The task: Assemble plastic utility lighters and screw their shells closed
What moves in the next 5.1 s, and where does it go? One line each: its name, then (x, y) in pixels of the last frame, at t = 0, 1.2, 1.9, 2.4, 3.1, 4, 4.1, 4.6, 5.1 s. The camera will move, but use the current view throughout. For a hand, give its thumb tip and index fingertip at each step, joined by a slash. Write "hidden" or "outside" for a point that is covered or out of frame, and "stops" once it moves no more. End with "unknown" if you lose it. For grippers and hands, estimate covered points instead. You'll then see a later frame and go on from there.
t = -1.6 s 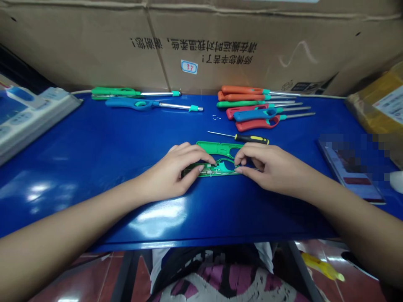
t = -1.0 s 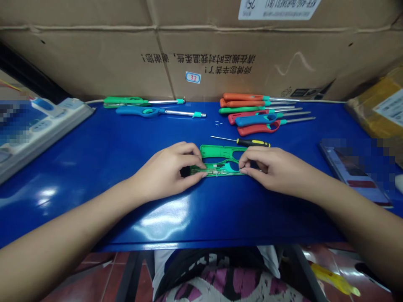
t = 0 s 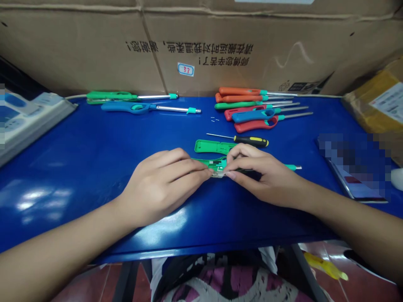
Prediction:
green lighter body with mechanism and metal nozzle: (218, 167) (219, 167) (219, 167) (219, 167) (214, 169) (213, 169) (215, 171) (221, 169) (226, 170)
green lighter shell cover: (216, 147) (216, 147) (216, 147) (216, 147) (216, 147) (216, 147) (216, 147) (220, 147) (227, 132)
left hand: (202, 182)/(213, 173) (207, 182)/(214, 172) (208, 181)/(214, 170) (205, 175)/(209, 169) (203, 174)/(205, 171) (204, 173)/(205, 171) (202, 170)/(205, 168) (207, 175)/(210, 173) (202, 165)/(209, 147)
right hand: (229, 174)/(224, 179) (229, 173)/(228, 177) (228, 173)/(226, 174) (235, 170)/(226, 159) (233, 177)/(218, 170) (230, 187)/(212, 171) (232, 181)/(213, 165) (242, 155)/(243, 157) (250, 140)/(253, 143)

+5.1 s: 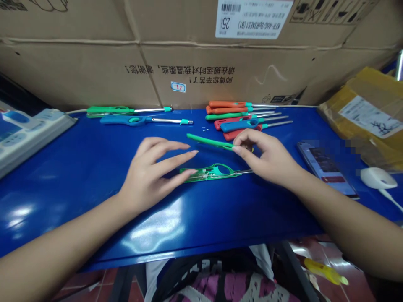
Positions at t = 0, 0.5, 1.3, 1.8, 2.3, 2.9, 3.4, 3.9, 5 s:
green lighter shell cover: (213, 142) (211, 162) (209, 172) (209, 171) (208, 170) (208, 170) stops
left hand: (193, 171)/(198, 155) (189, 174)/(198, 156) (197, 181)/(199, 170) (198, 181)/(199, 168) (197, 180)/(198, 169) (197, 180)/(198, 168) (196, 178)/(197, 168) stops
right hand: (234, 148)/(237, 150) (229, 154)/(230, 160) (226, 180)/(218, 169) (225, 177)/(218, 167) (224, 176)/(218, 166) (224, 174)/(216, 165) (222, 174)/(217, 164) (222, 172)/(217, 163) (220, 171)/(219, 162)

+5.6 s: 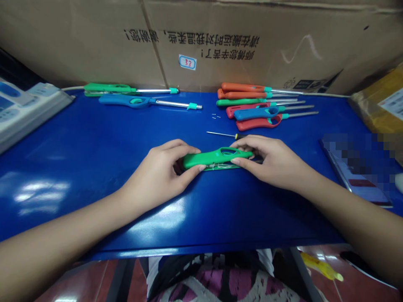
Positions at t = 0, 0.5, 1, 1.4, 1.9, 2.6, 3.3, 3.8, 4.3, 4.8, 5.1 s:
green lighter shell cover: (215, 157) (215, 156) (213, 148) (196, 138) stops
left hand: (205, 167)/(204, 158) (204, 166)/(203, 157) (202, 154)/(199, 151) (189, 146)/(188, 133) (204, 175)/(219, 161) (199, 178)/(222, 167) (205, 175)/(218, 163) (202, 174)/(220, 162) (196, 178)/(223, 164) (202, 177)/(222, 166) (201, 165)/(211, 140)
right hand: (234, 160)/(230, 152) (234, 159)/(231, 151) (237, 156)/(232, 135) (242, 158)/(238, 155) (240, 162)/(235, 163) (239, 167)/(236, 172) (237, 165)/(236, 171) (237, 168)/(230, 173) (234, 166)/(231, 170) (235, 157)/(235, 164) (247, 143)/(241, 143)

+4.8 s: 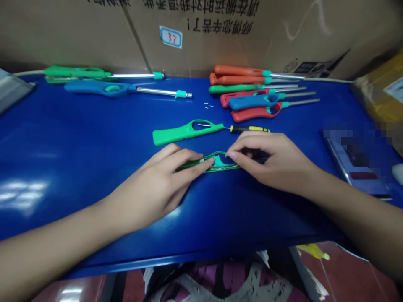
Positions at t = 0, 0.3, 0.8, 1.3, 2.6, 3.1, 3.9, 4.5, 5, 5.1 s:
green lighter body with mechanism and metal nozzle: (215, 164) (212, 168) (212, 168) (212, 168) (212, 170) (211, 168) (212, 170) (213, 162) (207, 158) (208, 159)
green lighter shell cover: (186, 131) (185, 132) (183, 134) (207, 142) (209, 163) (207, 160) (210, 162) (211, 157) (207, 160) (207, 161)
left hand: (193, 178)/(215, 164) (190, 166)/(201, 136) (174, 147)/(177, 131) (181, 162)/(197, 140) (193, 180)/(199, 163) (190, 174)/(194, 159) (195, 178)/(196, 164) (191, 173)/(196, 162) (198, 159)/(201, 154) (200, 154)/(202, 162)
right hand: (231, 154)/(230, 161) (244, 137)/(237, 138) (239, 141)/(232, 131) (239, 147)/(241, 138) (242, 167)/(252, 170) (241, 166)/(246, 166) (242, 167)/(251, 171) (241, 160)/(236, 157) (231, 166)/(222, 147) (225, 175)/(217, 150)

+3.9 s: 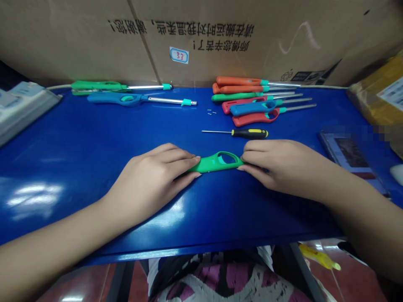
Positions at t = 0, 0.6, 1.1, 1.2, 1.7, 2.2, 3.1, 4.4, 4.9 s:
green lighter body with mechanism and metal nozzle: (215, 169) (216, 162) (211, 158) (211, 159) (216, 168) (215, 162) (216, 156) (211, 166) (212, 166)
left hand: (199, 176)/(200, 164) (196, 170)/(200, 161) (203, 157)/(205, 154) (205, 153)/(206, 161) (206, 172)/(213, 160) (203, 173)/(207, 161) (199, 167)/(204, 156) (204, 174)/(206, 166) (205, 171)/(206, 166)
right hand: (242, 166)/(251, 171) (241, 160)/(237, 158) (232, 165)/(224, 148) (227, 173)/(219, 150) (229, 168)/(222, 163) (235, 164)/(236, 161) (237, 155)/(240, 155) (224, 174)/(226, 168) (225, 156)/(226, 157)

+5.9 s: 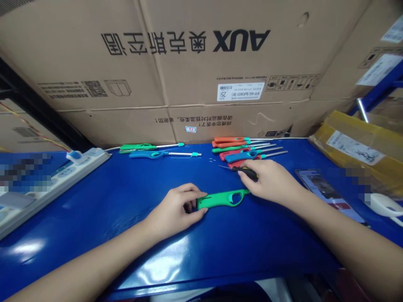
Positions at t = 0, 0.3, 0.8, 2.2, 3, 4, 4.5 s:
green lighter body with mechanism and metal nozzle: (223, 199) (224, 199) (230, 204) stops
black and yellow screwdriver: (242, 170) (240, 168) (241, 162) (230, 173) (226, 176) (217, 194) (219, 193)
small silver screw: (215, 160) (215, 161) (221, 174) (205, 197) (204, 199) (200, 212) (204, 212)
left hand: (206, 210)/(211, 198) (209, 211)/(212, 198) (216, 221)/(218, 202) (209, 200)/(209, 200) (208, 202)/(209, 202) (216, 223)/(220, 202) (216, 222)/(221, 202)
right hand: (241, 173)/(241, 173) (238, 172)/(238, 172) (243, 158)/(245, 159) (243, 144)/(238, 161) (235, 155)/(231, 162) (225, 174)/(226, 180) (228, 174)/(228, 180)

